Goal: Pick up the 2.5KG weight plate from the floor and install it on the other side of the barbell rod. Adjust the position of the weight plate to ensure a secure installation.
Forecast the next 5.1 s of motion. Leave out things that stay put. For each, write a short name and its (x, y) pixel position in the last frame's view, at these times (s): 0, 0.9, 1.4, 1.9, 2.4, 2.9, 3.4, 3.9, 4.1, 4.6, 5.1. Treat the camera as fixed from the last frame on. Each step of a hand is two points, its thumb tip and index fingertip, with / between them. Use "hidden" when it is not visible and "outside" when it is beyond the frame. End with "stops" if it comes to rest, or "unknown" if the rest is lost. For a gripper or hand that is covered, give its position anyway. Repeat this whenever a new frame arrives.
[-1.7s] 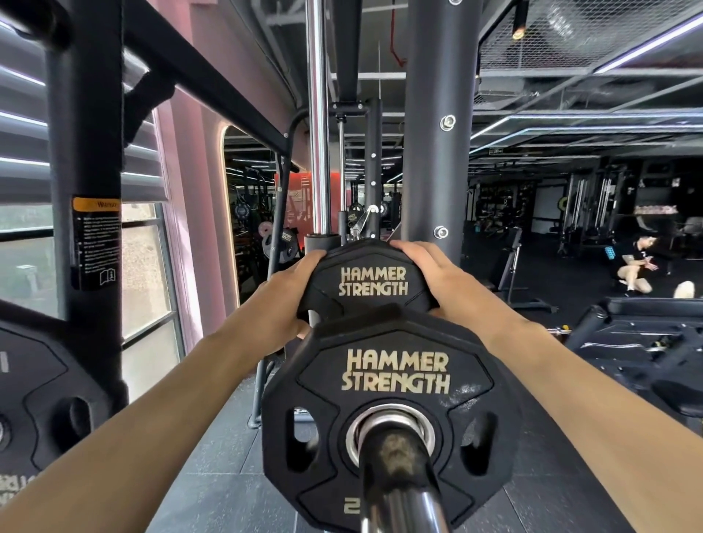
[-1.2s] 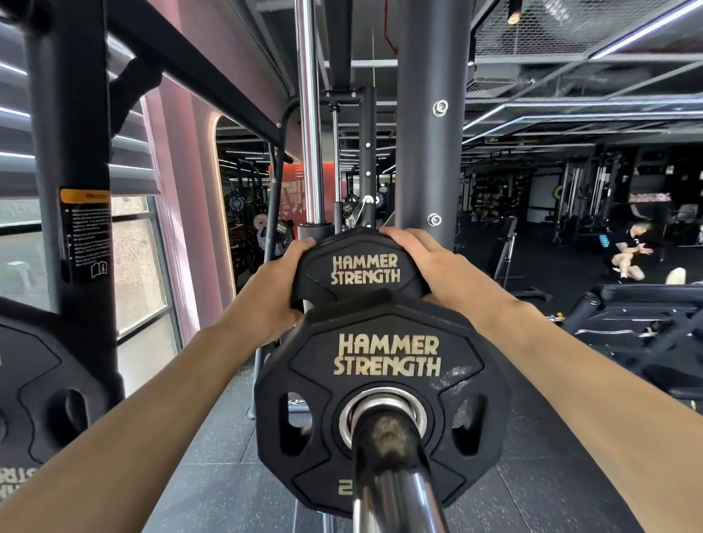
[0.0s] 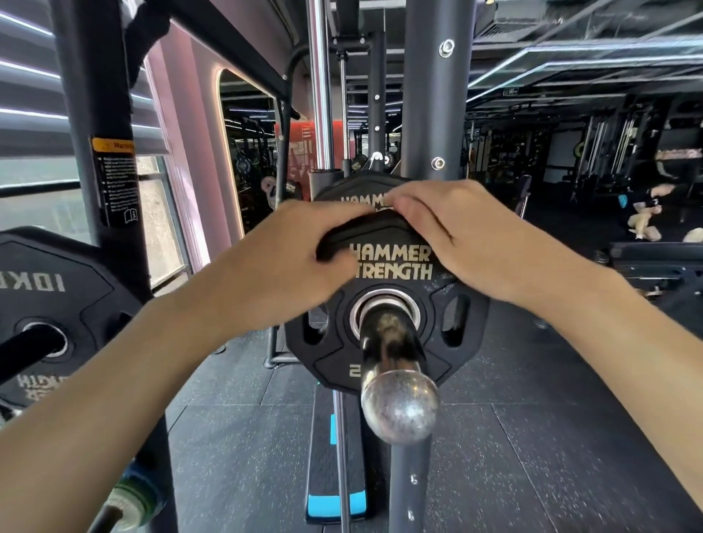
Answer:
small black 2.5KG weight plate: (386, 308) (381, 282) (375, 258) (374, 258) (375, 259) (376, 259) (376, 259) (376, 259) (376, 259) hidden hidden
left hand: (360, 253)/(393, 206) (362, 310)/(363, 188) (360, 281)/(350, 172) (362, 282)/(321, 177) (360, 281)/(326, 182) (389, 212)/(367, 157) outside/(594, 199) outside outside/(682, 327) (620, 302)/(572, 274) (579, 264)/(549, 248)
right hand: (398, 196)/(385, 207) (395, 315)/(394, 183) (385, 285)/(382, 170) (386, 283)/(415, 175) (387, 285)/(417, 179) (414, 247)/(444, 175) (692, 300)/(682, 219) outside outside (638, 301)/(626, 278) (597, 262)/(592, 247)

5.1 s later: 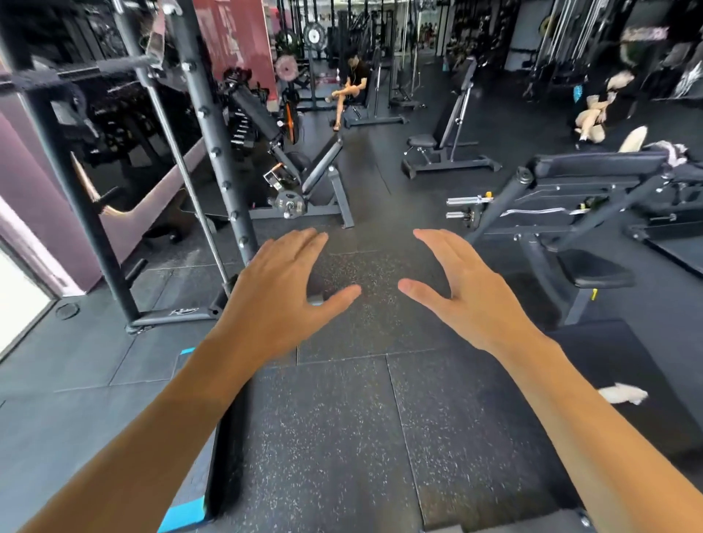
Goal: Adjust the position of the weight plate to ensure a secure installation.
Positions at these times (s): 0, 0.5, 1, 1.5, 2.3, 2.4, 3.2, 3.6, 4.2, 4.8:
left hand: (362, 280)/(329, 226) (378, 169)/(349, 144) (344, 130)/(324, 117) (344, 108)/(327, 101) (322, 91)/(303, 86) (314, 88)/(295, 84) (250, 62)/(230, 56) (228, 42)/(214, 31) (188, 37)/(176, 11) (187, 30)/(171, 12)
right hand: (406, 271)/(417, 222) (395, 173)/(397, 148) (360, 129)/(362, 115) (350, 110)/(350, 98) (327, 88)/(320, 80) (319, 85)/(311, 77) (253, 60)/(235, 48) (225, 39)/(206, 23) (190, 16)/(170, 2) (177, 13)/(163, 11)

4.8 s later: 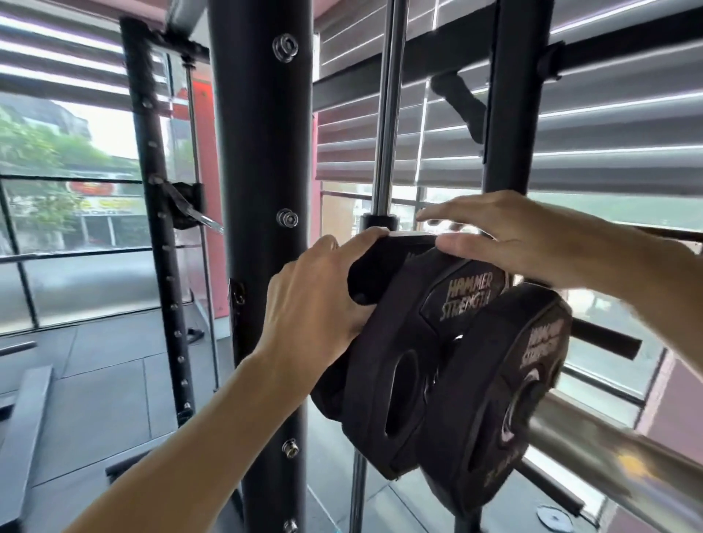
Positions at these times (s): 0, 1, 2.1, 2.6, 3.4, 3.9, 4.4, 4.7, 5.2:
larger black 5KG weight plate: (417, 346) (415, 331) (420, 300) (391, 289) (395, 285) (391, 254) stops
small black 2.5KG weight plate: (503, 401) (503, 401) (503, 401) (503, 401) (503, 401) (503, 401) (504, 391) (446, 360) (417, 342)
left hand: (382, 287)/(384, 222) (364, 293)/(336, 241) (406, 321)/(397, 232) (369, 313)/(356, 234) (377, 310)/(356, 244) (534, 297)/(489, 235) (514, 383)/(488, 264) (448, 361)/(410, 261) (410, 344)/(376, 241)
right hand: (438, 232)/(411, 220) (474, 249)/(431, 245) (440, 286)/(414, 215) (414, 282)/(384, 223) (418, 286)/(392, 227) (488, 247)/(440, 224) (540, 398)/(499, 249) (464, 364)/(442, 232) (432, 344)/(422, 218)

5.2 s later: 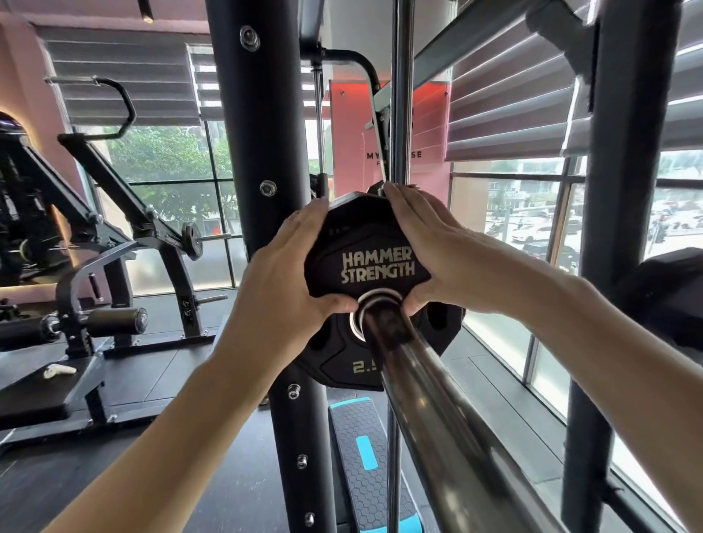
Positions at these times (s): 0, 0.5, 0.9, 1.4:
left hand: (356, 308)/(325, 203) (358, 304)/(328, 201) (358, 305)/(329, 202) (340, 281)/(328, 200)
right hand: (396, 316)/(389, 180) (398, 315)/(389, 179) (394, 314)/(389, 182) (398, 270)/(379, 187)

